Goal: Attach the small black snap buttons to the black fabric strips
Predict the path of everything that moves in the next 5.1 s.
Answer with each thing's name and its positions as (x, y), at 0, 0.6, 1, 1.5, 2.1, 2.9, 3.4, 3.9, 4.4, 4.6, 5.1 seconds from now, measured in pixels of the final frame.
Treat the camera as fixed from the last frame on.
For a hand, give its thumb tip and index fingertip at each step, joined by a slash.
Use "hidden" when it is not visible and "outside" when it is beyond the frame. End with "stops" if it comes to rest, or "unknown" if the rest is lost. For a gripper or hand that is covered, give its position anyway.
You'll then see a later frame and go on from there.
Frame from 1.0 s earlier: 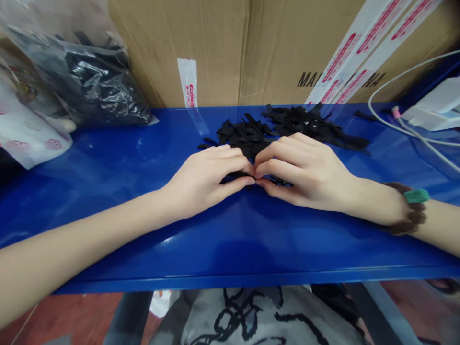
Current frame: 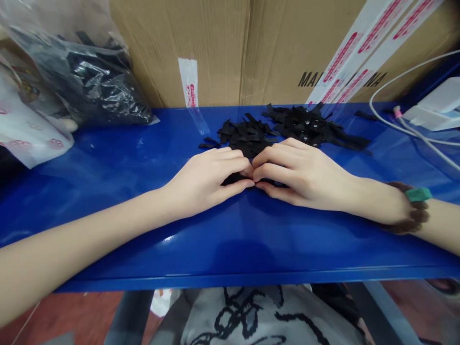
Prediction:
black fabric strip: (250, 179) (250, 179) (250, 178) (244, 162) (243, 150) (256, 155) (257, 159) (253, 158) (256, 169) stops
left hand: (252, 182)/(247, 183) (251, 180)/(246, 182) (247, 174)/(245, 176) (237, 153)/(234, 156) (230, 148)/(239, 144) (243, 167)/(250, 166) (254, 173)/(250, 169) (245, 162)/(248, 164) (252, 174)/(248, 177) (251, 173)/(249, 177) (252, 178)/(252, 177)
right hand: (261, 182)/(256, 179) (261, 184)/(256, 179) (262, 182)/(257, 178) (262, 184)/(254, 181) (264, 181)/(259, 178) (266, 176)/(258, 172) (264, 176)/(259, 173) (265, 182)/(258, 179) (264, 177)/(267, 175) (265, 175)/(267, 174) (264, 175)/(262, 170)

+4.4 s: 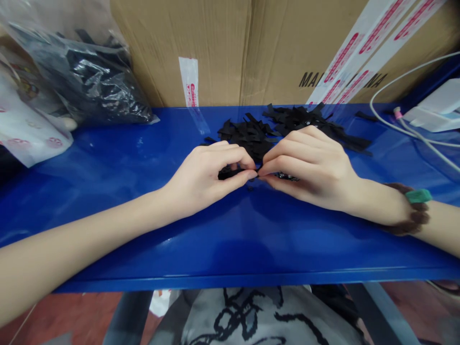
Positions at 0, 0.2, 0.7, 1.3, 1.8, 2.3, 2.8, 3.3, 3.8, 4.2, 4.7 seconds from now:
black fabric strip: (257, 170) (257, 171) (258, 172) (259, 166) (237, 170) (237, 174) (237, 178) (238, 172) (238, 170) (240, 168) (242, 164)
left hand: (253, 174)/(249, 177) (252, 174)/(250, 177) (253, 178)/(253, 177) (251, 169)/(256, 168) (229, 161)/(225, 161) (228, 161)/(224, 163) (225, 161)/(225, 160) (225, 161)/(227, 162) (226, 160)/(227, 161) (226, 160)/(227, 160) (228, 160)/(231, 159)
right hand: (265, 177)/(268, 175) (266, 175)/(268, 174) (265, 176)/(263, 171) (270, 167)/(268, 170) (267, 174)/(267, 176) (266, 179)/(264, 180) (265, 182)/(260, 183) (266, 183)/(257, 184) (265, 185)/(257, 184) (263, 180)/(259, 182) (265, 177)/(253, 174)

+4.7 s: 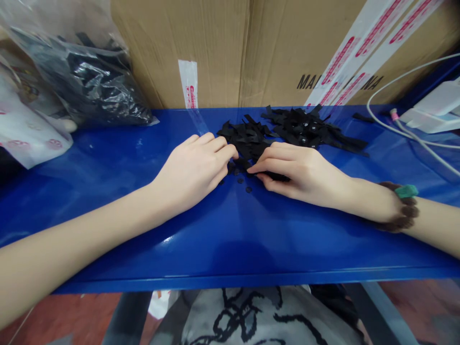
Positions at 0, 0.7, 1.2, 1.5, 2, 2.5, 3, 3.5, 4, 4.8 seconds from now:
black fabric strip: (240, 165) (242, 177) (247, 187) (252, 176) (259, 174) (256, 177) (259, 179) (258, 180) stops
left hand: (227, 161)/(230, 160) (242, 168)/(245, 170) (247, 179)/(248, 182) (248, 175)/(247, 178) (257, 178)/(254, 179) (250, 177)/(253, 178) (253, 177)/(250, 180) (252, 181)/(249, 183) (252, 182)/(250, 184) (249, 183)/(249, 183)
right hand: (262, 178)/(251, 175) (262, 189)/(258, 181) (262, 189)/(260, 185) (262, 183)/(262, 181) (265, 181)/(267, 180) (260, 180)/(267, 178) (257, 186)/(266, 178) (256, 189)/(264, 183) (257, 190)/(262, 185) (259, 187)/(264, 186)

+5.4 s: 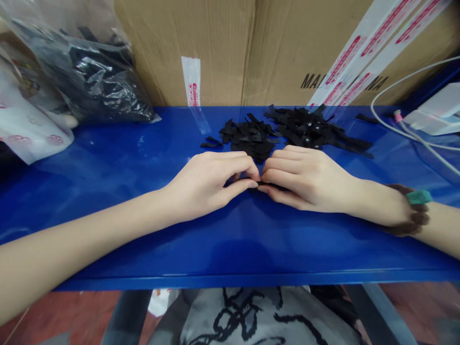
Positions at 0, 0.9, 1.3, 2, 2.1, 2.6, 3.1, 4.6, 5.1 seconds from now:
black fabric strip: (259, 183) (259, 182) (260, 175) (261, 176) (261, 175) (262, 175) (261, 177) (260, 176) (299, 146)
left hand: (253, 183)/(251, 185) (254, 181)/(252, 183) (254, 177)/(252, 181) (252, 179)/(252, 179) (253, 178)/(253, 178) (251, 176)/(251, 176) (256, 175)/(255, 177) (254, 173)/(252, 176) (247, 165)/(244, 161)
right hand: (261, 189)/(265, 186) (262, 188)/(267, 187) (263, 185)/(262, 181) (266, 182)/(266, 176) (269, 180)/(268, 176) (275, 182)/(277, 182) (274, 182)/(273, 183) (263, 181)/(274, 181) (289, 146)/(293, 139)

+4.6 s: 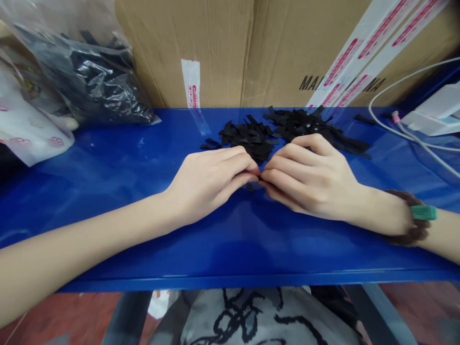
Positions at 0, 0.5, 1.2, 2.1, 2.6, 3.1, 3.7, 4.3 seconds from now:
black fabric strip: (259, 177) (297, 148) hidden hidden hidden hidden hidden hidden
left hand: (254, 175)/(251, 177) (247, 167)/(244, 163) (248, 175)/(251, 163) (250, 177)/(248, 157) (249, 176)/(248, 157) (248, 172)/(249, 159) (246, 168)/(246, 170) (246, 174)/(242, 176)
right hand: (262, 182)/(273, 182) (287, 147)/(292, 141) (284, 156)/(286, 148) (276, 172)/(276, 172) (277, 173)/(278, 168) (278, 175)/(281, 173) (283, 171)/(281, 174) (282, 173)/(280, 171)

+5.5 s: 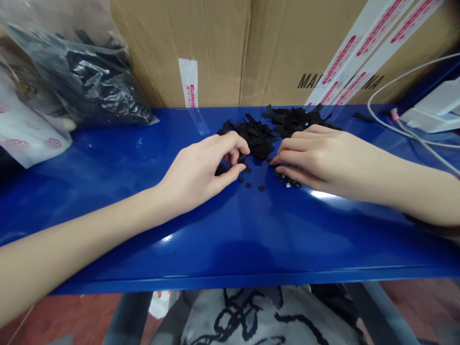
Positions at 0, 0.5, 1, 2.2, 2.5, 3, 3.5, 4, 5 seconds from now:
left hand: (239, 166)/(244, 157) (237, 162)/(229, 169) (236, 164)/(250, 159) (233, 169)/(240, 180) (237, 168)/(250, 173) (241, 168)/(252, 169) (244, 172)/(253, 174) (241, 165)/(252, 161) (239, 161)/(253, 157)
right hand: (282, 169)/(277, 168) (281, 163)/(276, 162) (280, 161)/(277, 159) (276, 164)/(272, 162) (276, 165)/(273, 163) (278, 165)/(277, 167) (275, 169)/(273, 168) (278, 164)/(273, 165) (275, 174)/(268, 174)

